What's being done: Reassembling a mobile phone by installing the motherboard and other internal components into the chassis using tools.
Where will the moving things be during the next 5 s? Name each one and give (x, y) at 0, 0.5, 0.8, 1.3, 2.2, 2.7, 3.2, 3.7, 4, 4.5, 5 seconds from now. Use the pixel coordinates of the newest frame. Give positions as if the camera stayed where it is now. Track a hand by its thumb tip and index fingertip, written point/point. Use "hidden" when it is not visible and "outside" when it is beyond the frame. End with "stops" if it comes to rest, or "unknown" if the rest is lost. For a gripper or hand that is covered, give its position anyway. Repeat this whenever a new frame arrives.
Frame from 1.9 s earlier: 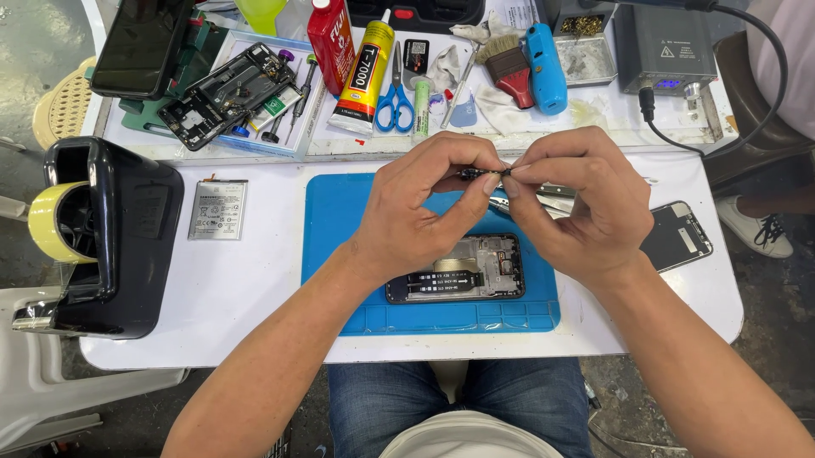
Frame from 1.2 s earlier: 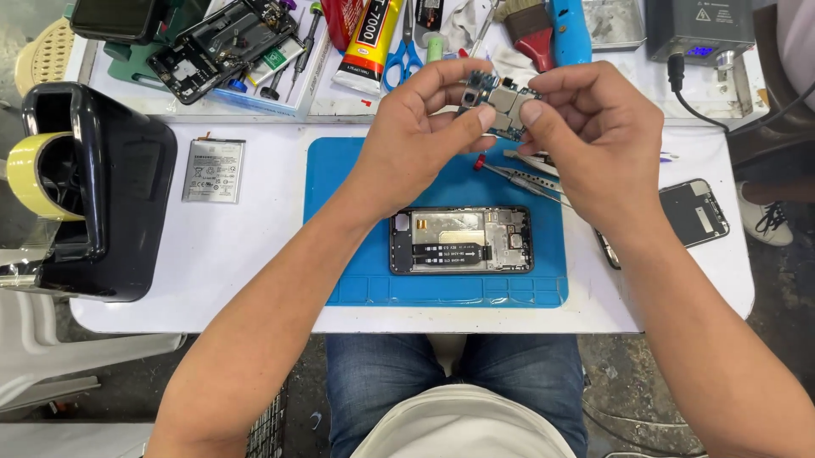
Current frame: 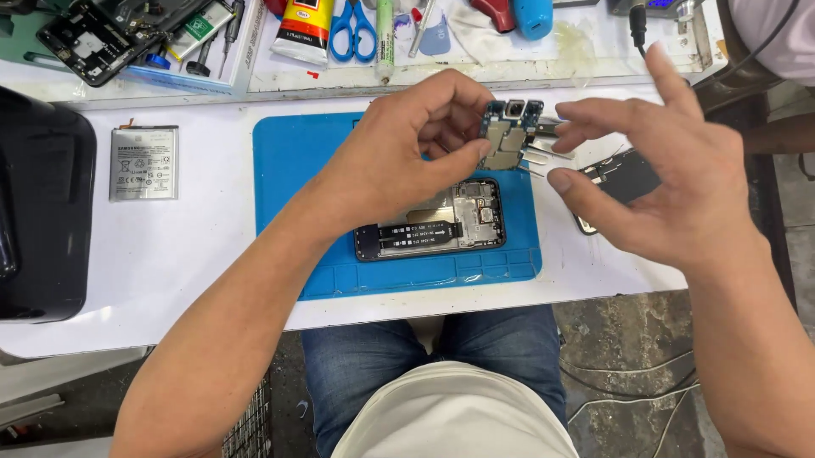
phone motherboard: (508, 135) (511, 159) (523, 185) (478, 218) stops
left hand: (488, 151)/(492, 121) (494, 171)/(496, 142) (461, 226)/(445, 213) (471, 208)/(424, 224) (472, 203)/(433, 220) (474, 203)/(427, 217) (472, 197)/(447, 213) (467, 175)/(433, 202) (459, 170)/(441, 196) (471, 182)/(466, 179) (484, 217)/(480, 179)
right hand: (555, 169)/(567, 118) (513, 202)/(535, 140) (526, 225)/(550, 163) (501, 254)/(485, 194) (504, 248)/(490, 197) (497, 247)/(481, 201) (493, 251)/(491, 198) (495, 250)/(492, 212) (488, 256)/(493, 220) (494, 256)/(499, 215) (504, 242)/(512, 208)

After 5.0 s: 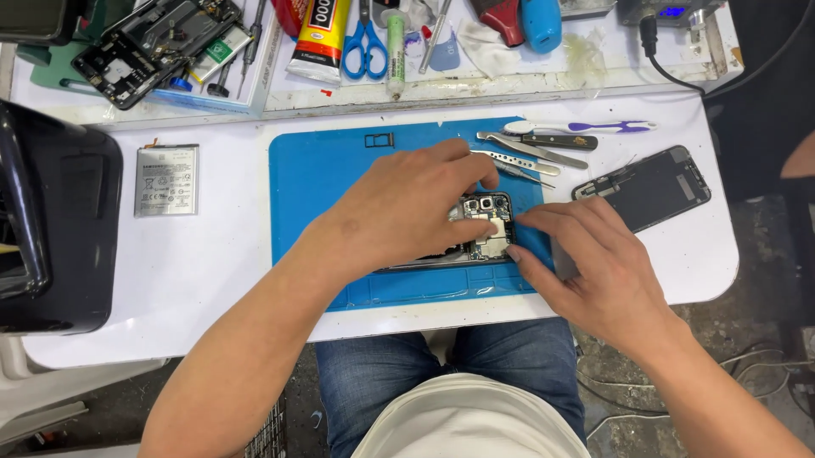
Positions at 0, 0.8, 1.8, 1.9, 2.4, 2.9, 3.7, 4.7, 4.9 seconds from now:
curved metal tweezers: (534, 150) (534, 150) (528, 149) (534, 154) (505, 197) (500, 203) (513, 202) (516, 265) (502, 256)
left hand: (494, 229)/(489, 191) (442, 193)/(455, 197) (439, 192)/(450, 204) (441, 193)/(452, 203) (439, 194)/(455, 199) (437, 192)/(454, 199) (454, 209)/(469, 197) (466, 216)/(466, 203) (467, 207)/(466, 202)
right hand: (514, 254)/(522, 220) (526, 213)/(512, 190) (512, 145)/(516, 133) (524, 153)/(523, 137) (506, 197)/(513, 192) (504, 202)/(511, 198) (512, 204)/(509, 195) (502, 298)/(501, 251) (508, 268)/(496, 236)

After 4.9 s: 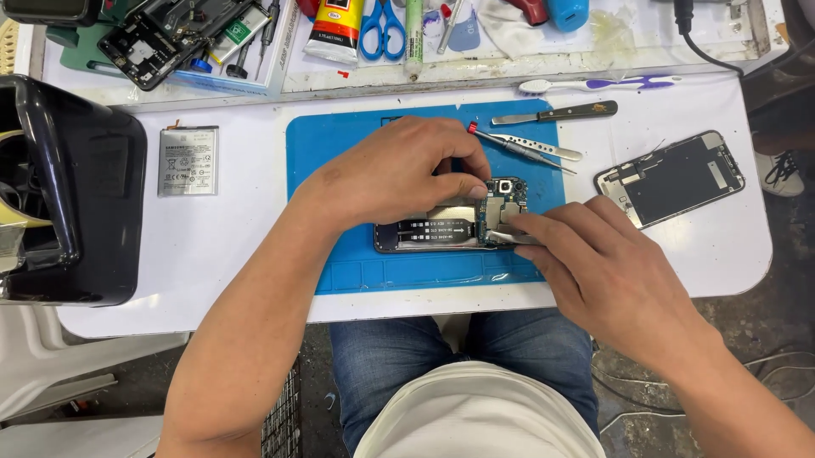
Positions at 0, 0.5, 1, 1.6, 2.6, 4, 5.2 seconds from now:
left hand: (484, 190)/(484, 186) (487, 177)/(473, 188) (499, 191)/(478, 194) (505, 206)/(502, 183) (497, 206)/(512, 175) (499, 203)/(511, 173) (480, 241)/(499, 189)
right hand: (525, 253)/(514, 220) (527, 249)/(505, 236) (528, 257)/(511, 236) (528, 255)/(508, 235) (541, 256)/(520, 234) (537, 251)/(517, 227) (552, 252)/(515, 243)

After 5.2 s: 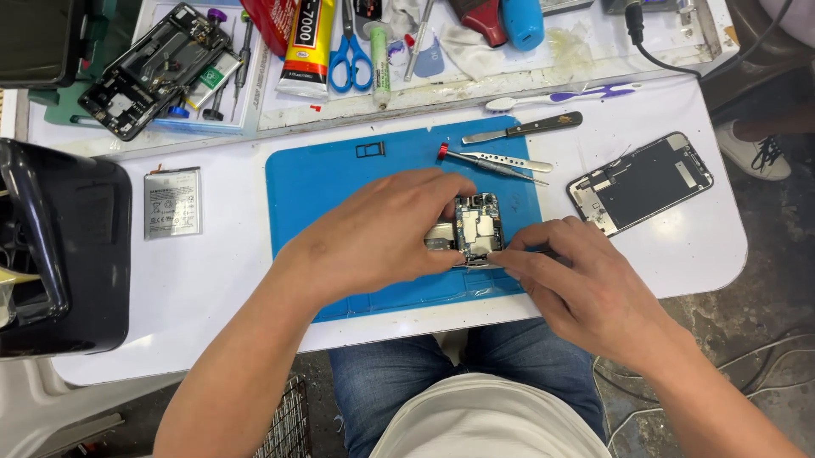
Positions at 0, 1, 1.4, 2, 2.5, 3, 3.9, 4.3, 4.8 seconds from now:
curved metal tweezers: (499, 266) (522, 258) (513, 257) (509, 269) (511, 264) (509, 269) (516, 262) (511, 260) (524, 228)
left hand: (458, 259)/(473, 207) (463, 264)/(471, 197) (460, 261)/(468, 200) (460, 262)/(466, 180) (465, 264)/(460, 211) (467, 266)/(460, 218) (472, 264)/(461, 221) (477, 268)/(457, 224) (469, 259)/(456, 222)
right hand: (528, 266)/(491, 259) (529, 261)/(509, 227) (519, 259)/(500, 228) (513, 265)/(499, 242) (519, 262)/(501, 236) (516, 267)/(500, 238) (523, 258)/(510, 235) (519, 256)/(509, 233) (526, 227)/(499, 210)

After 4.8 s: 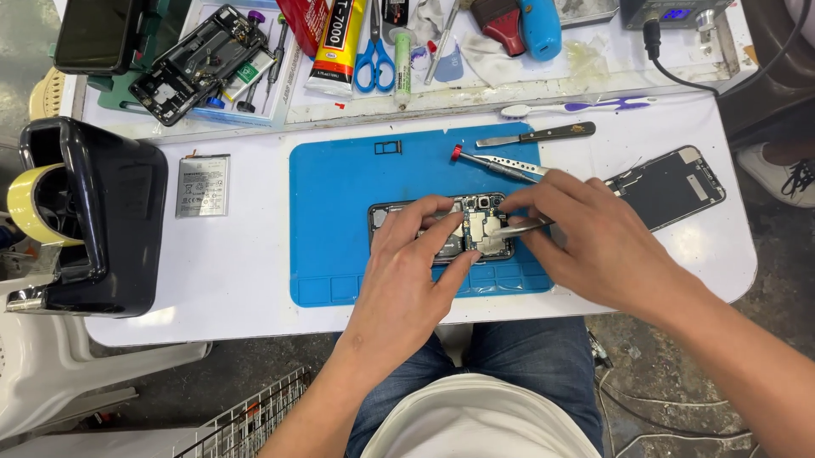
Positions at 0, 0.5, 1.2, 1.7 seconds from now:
curved metal tweezers: (527, 229) (517, 225) (518, 215) (517, 234)
right hand: (529, 229)/(504, 211) (525, 226)/(508, 216) (525, 222)/(508, 217) (535, 230)/(509, 228)

